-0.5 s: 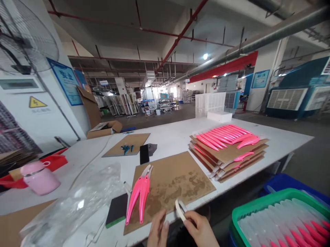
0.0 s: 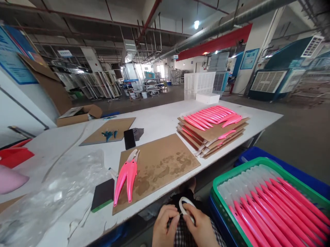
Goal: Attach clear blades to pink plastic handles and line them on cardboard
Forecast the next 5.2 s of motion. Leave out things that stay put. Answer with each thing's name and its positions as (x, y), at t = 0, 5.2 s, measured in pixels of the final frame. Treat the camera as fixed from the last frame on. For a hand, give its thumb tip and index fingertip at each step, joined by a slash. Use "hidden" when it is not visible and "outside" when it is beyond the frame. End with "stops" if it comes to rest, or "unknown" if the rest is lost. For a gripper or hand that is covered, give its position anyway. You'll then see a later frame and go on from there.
white tape roll: (187, 207) (181, 157)

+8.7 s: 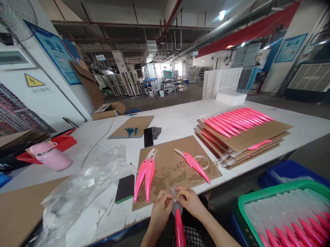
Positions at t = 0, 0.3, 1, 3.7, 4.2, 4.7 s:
white tape roll: (201, 163) (201, 163) (201, 163) (201, 163) (201, 163) (197, 181)
pink plastic handle with clear blade: (179, 222) (178, 221) (178, 223) (155, 171) stops

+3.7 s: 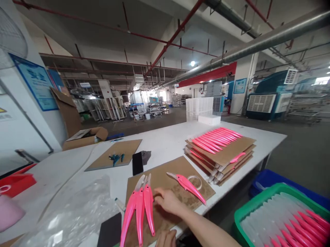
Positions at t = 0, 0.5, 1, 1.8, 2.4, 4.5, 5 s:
white tape roll: (194, 183) (194, 183) (194, 202) (202, 232) hidden (201, 185) (201, 185)

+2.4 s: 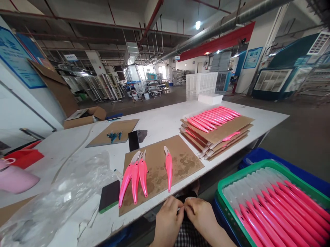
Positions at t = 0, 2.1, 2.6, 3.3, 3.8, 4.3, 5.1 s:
pink plastic handle with clear blade: (169, 165) hidden hidden (168, 207) stops

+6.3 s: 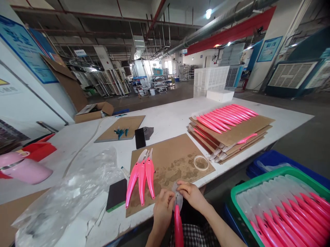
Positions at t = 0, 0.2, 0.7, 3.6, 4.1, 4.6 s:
pink plastic handle with clear blade: (178, 220) (178, 220) (179, 220) (156, 170) stops
left hand: (173, 196)/(175, 199) (173, 196)/(175, 199) (174, 195)/(175, 199) (179, 181)/(179, 176) (179, 184)/(180, 178) (182, 186)/(185, 183)

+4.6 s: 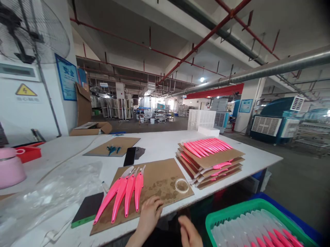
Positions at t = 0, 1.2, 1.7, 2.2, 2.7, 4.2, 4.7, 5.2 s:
white tape roll: (181, 185) outside outside outside (162, 217) (178, 184) stops
pink plastic handle with clear blade: hidden hidden hidden hidden hidden (175, 164) (166, 205) outside
left hand: (159, 206)/(163, 203) (182, 244)/(185, 241) outside outside unknown

